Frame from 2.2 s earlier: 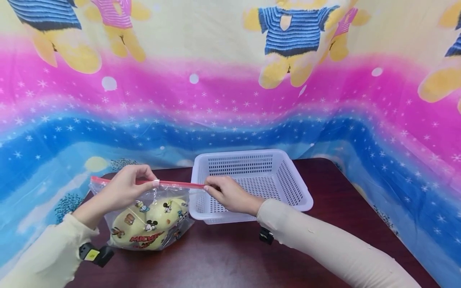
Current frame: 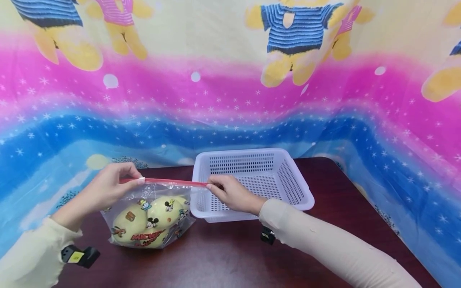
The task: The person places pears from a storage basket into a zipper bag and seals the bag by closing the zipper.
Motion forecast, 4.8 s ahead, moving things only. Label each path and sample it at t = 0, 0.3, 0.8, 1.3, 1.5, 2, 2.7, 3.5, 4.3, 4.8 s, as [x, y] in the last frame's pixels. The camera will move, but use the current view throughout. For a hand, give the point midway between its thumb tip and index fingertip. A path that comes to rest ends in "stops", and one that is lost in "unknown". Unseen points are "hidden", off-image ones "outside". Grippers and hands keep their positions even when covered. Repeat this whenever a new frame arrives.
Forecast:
left hand: [143, 184] [140, 184] [134, 186] [129, 187] [126, 187] [121, 186] [111, 186] [106, 186] [105, 179] [106, 176]

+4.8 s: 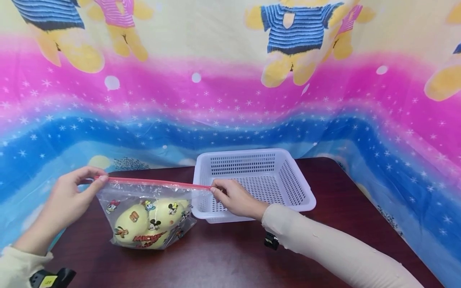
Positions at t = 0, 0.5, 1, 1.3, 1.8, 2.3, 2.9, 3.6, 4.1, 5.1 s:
clear Mickey zipper bag of pears: [151, 214] [151, 214] [150, 214] [149, 213] [149, 212] [150, 211] [151, 206] [154, 199] [156, 195] [156, 193]
left hand: [107, 177] [118, 176] [153, 194] [165, 210] [168, 217] [167, 213] [164, 206] [155, 197] [158, 190] [174, 193]
right hand: [215, 195] [215, 194] [214, 193] [214, 192] [213, 190] [211, 188] [218, 191] [226, 188] [225, 191] [225, 194]

